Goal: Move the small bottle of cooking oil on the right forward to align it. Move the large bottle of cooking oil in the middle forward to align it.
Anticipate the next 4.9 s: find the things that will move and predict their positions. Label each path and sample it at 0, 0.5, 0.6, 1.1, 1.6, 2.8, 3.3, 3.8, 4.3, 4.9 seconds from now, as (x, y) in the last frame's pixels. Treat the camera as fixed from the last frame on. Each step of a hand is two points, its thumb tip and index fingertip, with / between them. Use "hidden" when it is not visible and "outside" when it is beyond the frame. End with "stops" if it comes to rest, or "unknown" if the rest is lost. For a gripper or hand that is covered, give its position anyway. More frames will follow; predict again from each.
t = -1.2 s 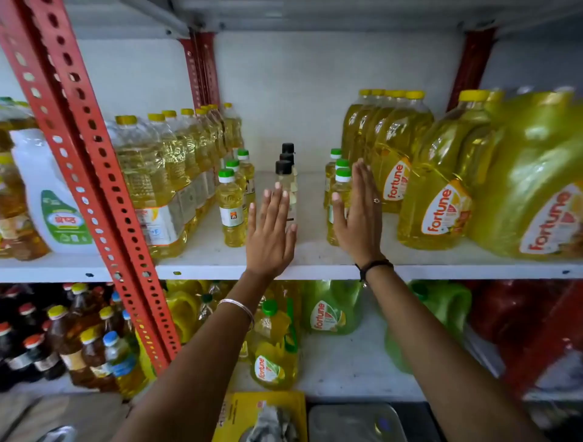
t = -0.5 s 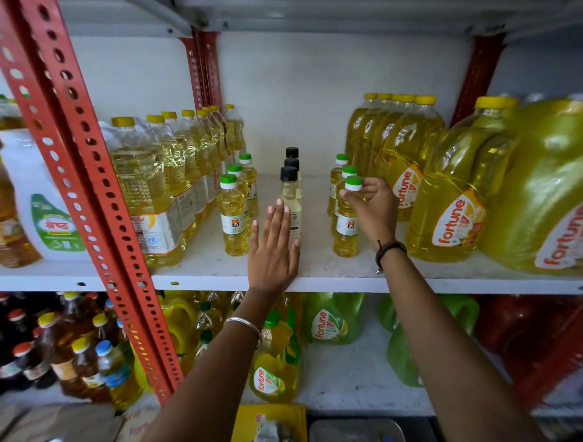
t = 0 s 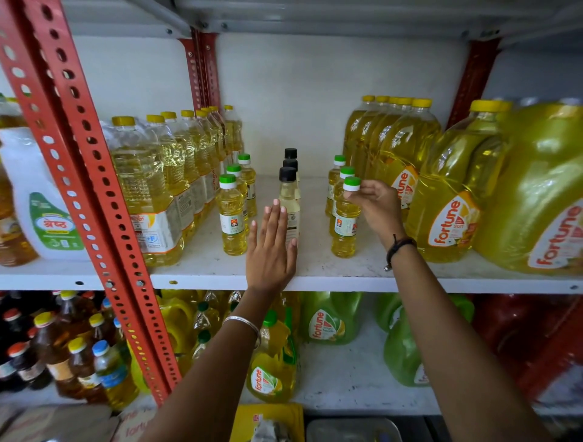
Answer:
small green-capped oil bottle: (345, 220) (343, 221) (344, 222) (355, 233) (356, 235) (359, 230) stops
black-capped pale oil bottle: (290, 200) (290, 200) (290, 200) (290, 200) (290, 200) (284, 216) (285, 218) (285, 222) (285, 230) (284, 230)
left hand: (291, 237)/(279, 207) (291, 236)/(279, 206) (291, 237)/(279, 208) (292, 237)/(282, 208) (292, 238)/(280, 208) (245, 240)/(232, 209) stops
right hand: (345, 195)/(354, 185) (340, 190)/(344, 189) (341, 191)/(345, 189) (353, 200)/(358, 195) (355, 203)/(357, 199) (280, 191)/(292, 186) (277, 191)/(289, 189) (275, 194)/(293, 205) (279, 203)/(291, 207) (279, 201)/(298, 194)

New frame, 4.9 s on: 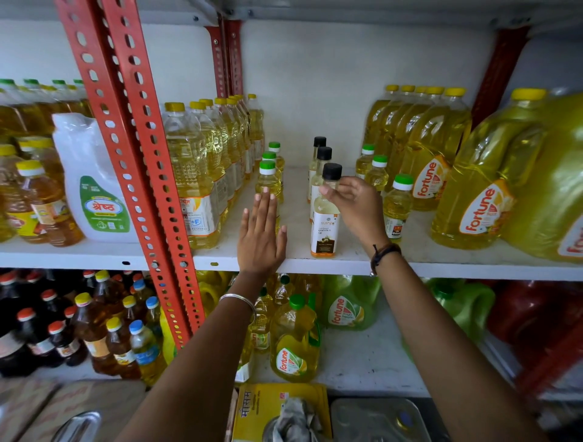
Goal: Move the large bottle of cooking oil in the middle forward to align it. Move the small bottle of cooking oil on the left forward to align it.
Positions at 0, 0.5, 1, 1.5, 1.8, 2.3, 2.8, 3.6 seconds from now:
black-capped pale oil bottle: (326, 214) (314, 209) stops
small green-capped oil bottle: (268, 182) (268, 182) (265, 202) (261, 205) (264, 205) (263, 205) (259, 215) (258, 216)
left hand: (281, 222)/(269, 194) (230, 223)/(219, 193) (226, 220)/(213, 189) stops
right hand: (321, 187)/(336, 181) (283, 173)/(289, 160) (265, 181)/(270, 170) (250, 177)/(266, 179) (256, 179)/(267, 169) (256, 175)/(267, 176) (251, 183)/(262, 182) (253, 184)/(266, 183)

